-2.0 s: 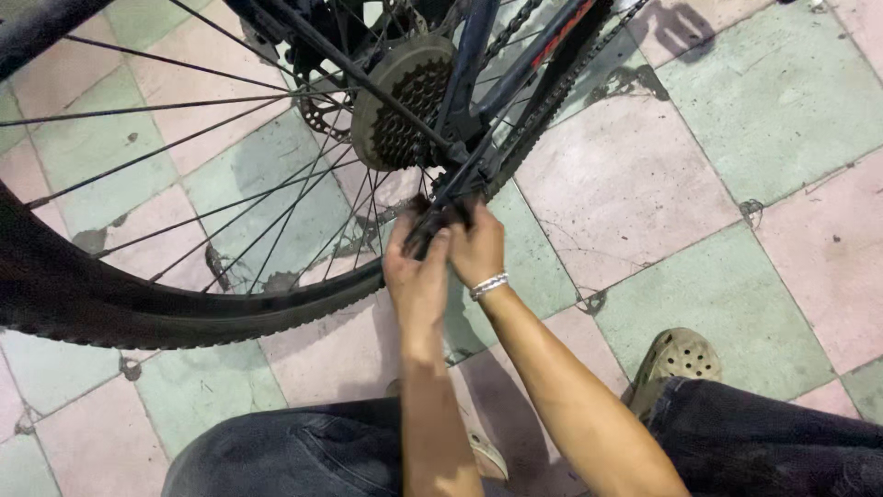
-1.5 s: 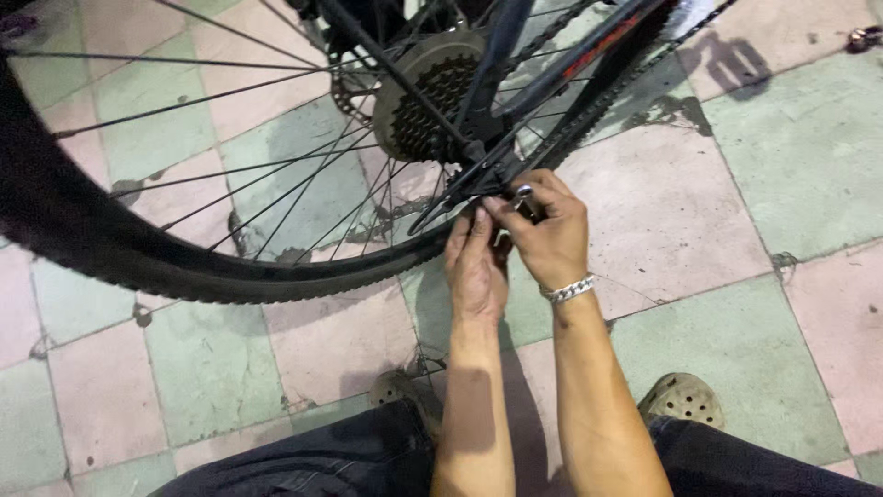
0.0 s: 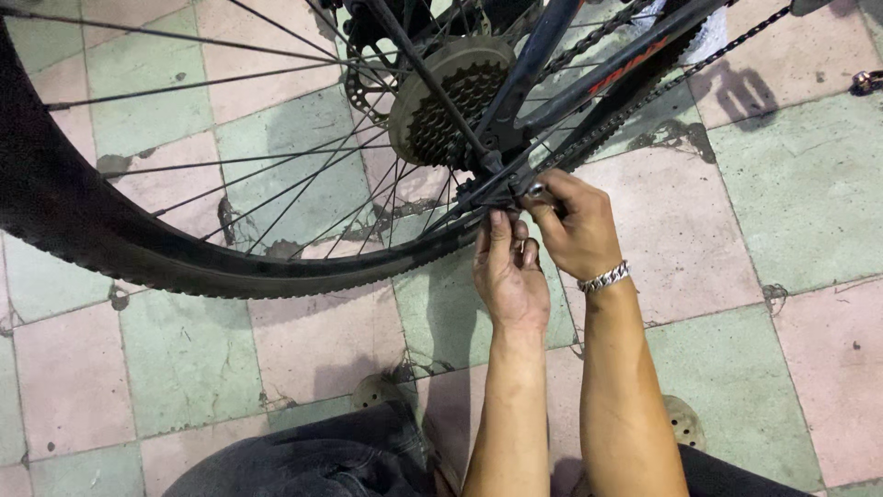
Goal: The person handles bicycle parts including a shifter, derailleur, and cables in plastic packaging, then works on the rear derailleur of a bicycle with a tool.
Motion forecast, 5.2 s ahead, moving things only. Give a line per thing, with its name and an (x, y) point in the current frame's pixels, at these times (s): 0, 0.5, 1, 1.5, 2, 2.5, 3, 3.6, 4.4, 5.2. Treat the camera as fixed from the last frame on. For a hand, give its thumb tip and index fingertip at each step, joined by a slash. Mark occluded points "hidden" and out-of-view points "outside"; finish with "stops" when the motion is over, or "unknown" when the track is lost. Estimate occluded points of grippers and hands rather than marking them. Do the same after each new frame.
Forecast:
silver combination wrench: (548, 197) (548, 184) (549, 217) (486, 254) (459, 244) (457, 226) (460, 247) (435, 247) (468, 241) (492, 474)
left hand: (494, 215)/(502, 208) (491, 210)/(507, 204) (476, 216)/(487, 219) (468, 258)/(476, 258) (433, 265)/(435, 250) (429, 249)/(437, 244) (458, 246)/(464, 237) (443, 221)/(447, 222) (479, 215)/(493, 237) (510, 344)/(533, 373)
right hand: (532, 200)/(535, 193) (528, 192)/(523, 186) (536, 231)/(540, 213) (515, 254)/(519, 225) (513, 210)/(509, 208) (513, 208)/(508, 214) (503, 230)/(501, 232) (521, 212)/(506, 207) (507, 258)/(499, 277) (525, 406)/(493, 425)

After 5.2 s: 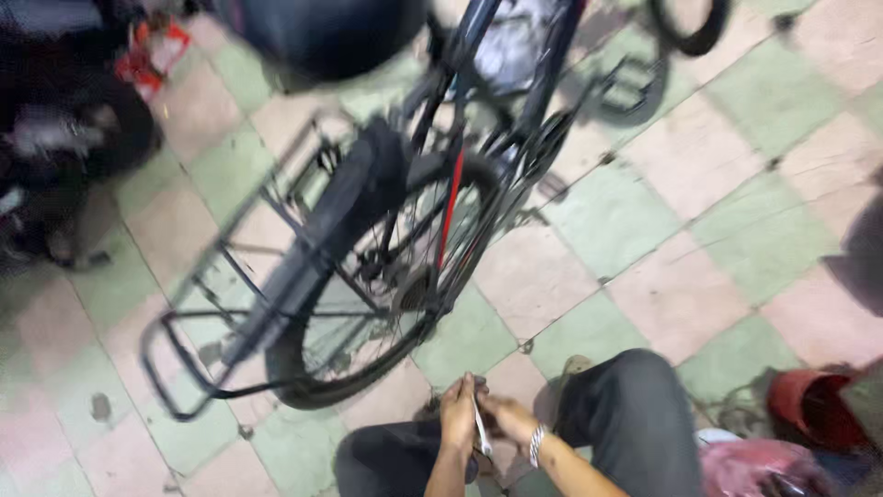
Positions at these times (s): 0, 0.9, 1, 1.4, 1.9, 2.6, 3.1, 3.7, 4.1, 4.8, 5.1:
silver combination wrench: (480, 425) outside outside outside outside outside outside outside outside outside outside
left hand: (468, 376)/(482, 382) outside outside outside outside outside outside outside outside outside outside
right hand: (484, 396)/(477, 409) outside outside outside outside outside outside outside outside outside outside

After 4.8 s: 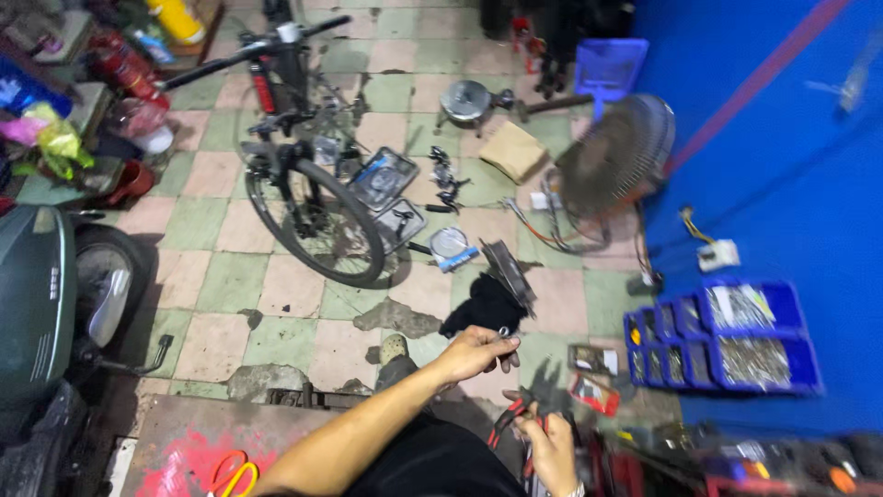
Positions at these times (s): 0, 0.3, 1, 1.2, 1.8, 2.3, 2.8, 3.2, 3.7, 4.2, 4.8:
silver combination wrench: (497, 345) (365, 277) (136, 223) (87, 170) (92, 50) (248, 54) (278, 68) (277, 65) (277, 67) (276, 64) (289, 72)
red-handled pliers: (521, 411) (416, 278) (223, 208) (188, 146) (166, 67) (247, 83) (260, 85) (259, 76) (262, 71) (259, 66) (193, 35)
left hand: (515, 344)/(511, 365) (373, 274)/(380, 276) (141, 216)/(146, 213) (97, 168)/(99, 173) (99, 45)/(101, 60) (250, 52)/(250, 56) (280, 70)/(282, 69) (281, 70)/(281, 71) (280, 72)/(281, 72) (278, 69)/(277, 70) (289, 73)/(287, 73)
right hand: (522, 416)/(516, 417) (407, 280)/(398, 281) (205, 197)/(210, 208) (171, 143)/(175, 155) (152, 62)/(153, 71) (236, 77)/(233, 83) (252, 78)/(253, 84) (251, 69)/(253, 76) (256, 64)/(256, 72) (257, 61)/(253, 62) (211, 41)/(205, 42)

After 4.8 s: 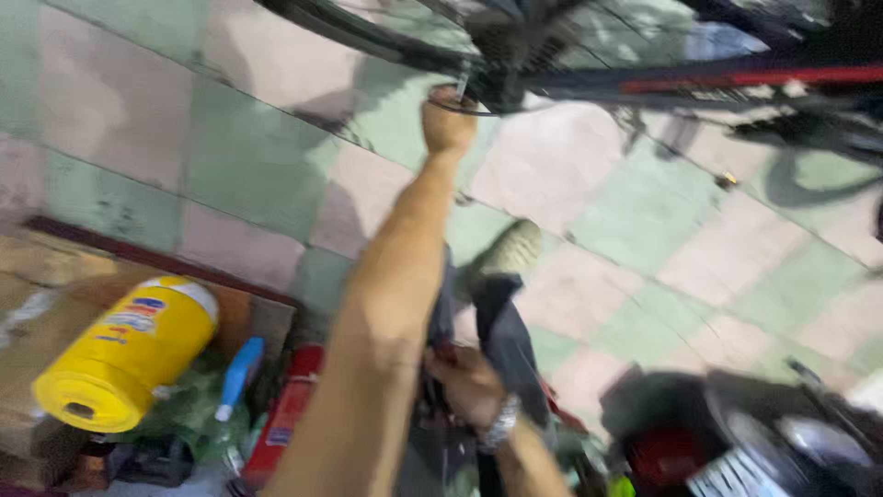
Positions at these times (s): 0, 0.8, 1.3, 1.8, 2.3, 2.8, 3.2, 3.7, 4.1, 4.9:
silver combination wrench: (462, 88) (448, 126) (467, 114) (481, 133) (476, 137) (447, 117) (452, 85) (458, 80) (405, 236) outside
red-handled pliers: (439, 362) (503, 185) (498, 180) (497, 170) (496, 166) (488, 180) (472, 184) (505, 386) (540, 372) hidden
left hand: (467, 90)/(461, 97) (465, 132)/(469, 136) (481, 122)/(476, 116) (480, 141)/(486, 123) (476, 145)/(480, 128) (472, 114)/(472, 120) (503, 106)/(497, 100) (503, 104)/(485, 100) (425, 250)/(418, 256) outside
right hand: (444, 312)/(442, 326) (494, 196)/(491, 200) (492, 190)/(489, 191) (489, 184)/(499, 184) (487, 183)/(496, 190) (478, 197)/(490, 205) (457, 197)/(455, 213) (487, 376)/(484, 399) (534, 368)/(515, 360) unknown

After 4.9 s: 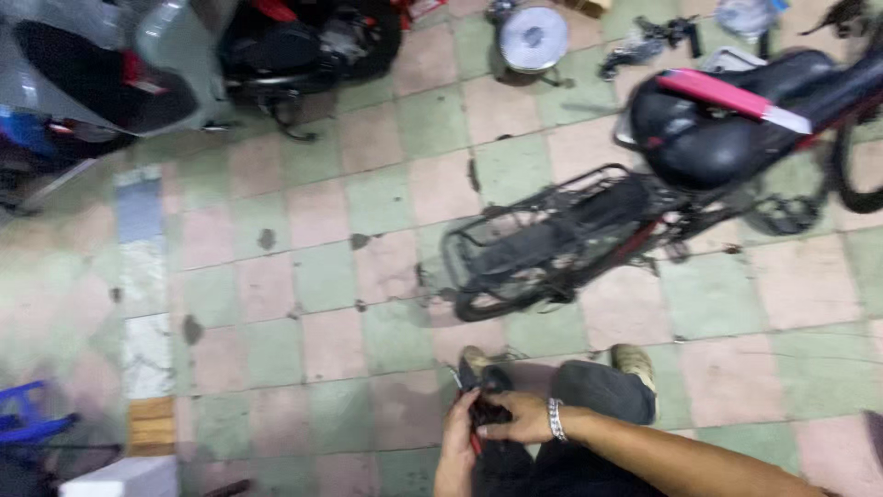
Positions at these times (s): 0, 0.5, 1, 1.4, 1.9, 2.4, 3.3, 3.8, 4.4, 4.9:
silver combination wrench: (459, 387) (373, 243) (456, 82) outside (593, 25) (628, 106) (653, 124) (653, 124) hidden hidden
red-handled pliers: (479, 417) (361, 219) (444, 42) outside (647, 23) (641, 107) (646, 119) (686, 76) (686, 76) hidden
coiled cables in plastic bag with blue header: hidden (664, 125) (664, 125) (664, 125) (664, 125) (664, 125) (689, 46) (675, 15) outside outside
left hand: (475, 387)/(479, 377) (377, 252)/(375, 248) (415, 34)/(426, 18) outside (611, 9)/(608, 15) (642, 94)/(640, 94) (656, 43)/(653, 49) (643, 60)/(664, 51) outside outside
right hand: (484, 431)/(492, 384) (365, 240)/(363, 251) (451, 90)/(442, 98) (583, 2)/(577, 9) (632, 70)/(627, 73) (635, 142)/(634, 149) (638, 149)/(640, 160) (641, 78)/(651, 82) (645, 13)/(660, 34) outside

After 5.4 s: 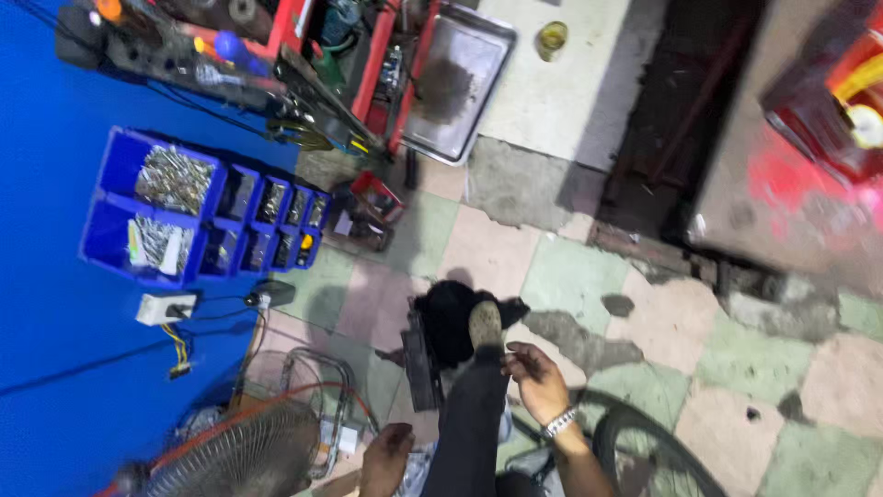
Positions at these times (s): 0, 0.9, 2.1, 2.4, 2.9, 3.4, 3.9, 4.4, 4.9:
clear plastic box of sockets: (390, 69) (390, 69) (393, 59) (403, 60) (424, 80) (422, 85) (424, 89) (423, 85) (427, 81)
black power cord with plug: hidden (333, 70) (348, 67) (362, 56) (391, 54) (394, 55) (375, 64) (363, 52) (363, 52)
left hand: (408, 438)/(404, 430) (419, 98)/(431, 104) (389, 68)/(398, 71) (409, 79)/(416, 76) (443, 100)/(447, 106) (443, 100)/(448, 106) (432, 115)/(435, 123) (444, 77)/(429, 59) (451, 79)/(440, 70)
right hand: (513, 375)/(508, 368) (496, 98)/(495, 100) (397, 38)/(402, 50) (415, 47)/(424, 57) (457, 80)/(461, 81) (462, 83)/(463, 85) (464, 87)/(464, 88) (463, 84)/(463, 87) (464, 82)/(457, 82)

